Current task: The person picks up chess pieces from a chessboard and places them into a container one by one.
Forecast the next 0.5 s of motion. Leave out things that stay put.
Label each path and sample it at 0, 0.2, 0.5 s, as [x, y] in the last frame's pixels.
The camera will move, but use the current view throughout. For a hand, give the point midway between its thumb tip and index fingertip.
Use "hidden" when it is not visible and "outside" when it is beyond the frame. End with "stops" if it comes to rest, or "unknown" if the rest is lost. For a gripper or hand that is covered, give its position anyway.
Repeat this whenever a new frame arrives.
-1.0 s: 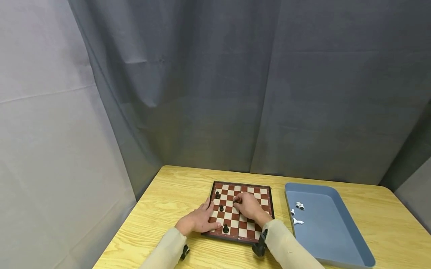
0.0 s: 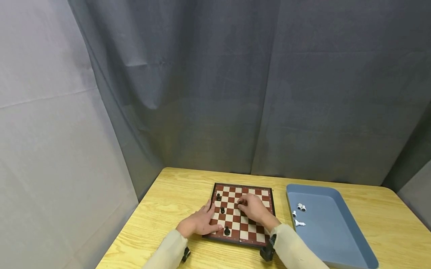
black chess piece: [241, 203] [245, 202] [253, 202]
right hand: [243, 202] [246, 202] [254, 201]

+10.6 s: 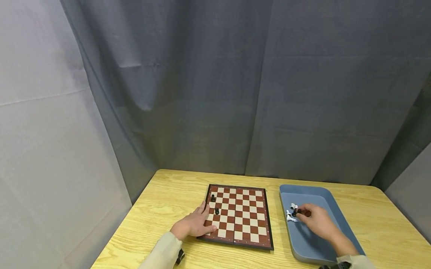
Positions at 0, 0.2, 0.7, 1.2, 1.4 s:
black chess piece: [300, 211] [302, 212] [294, 227] stops
right hand: [300, 212] [301, 212] [306, 213] [298, 209] [290, 207]

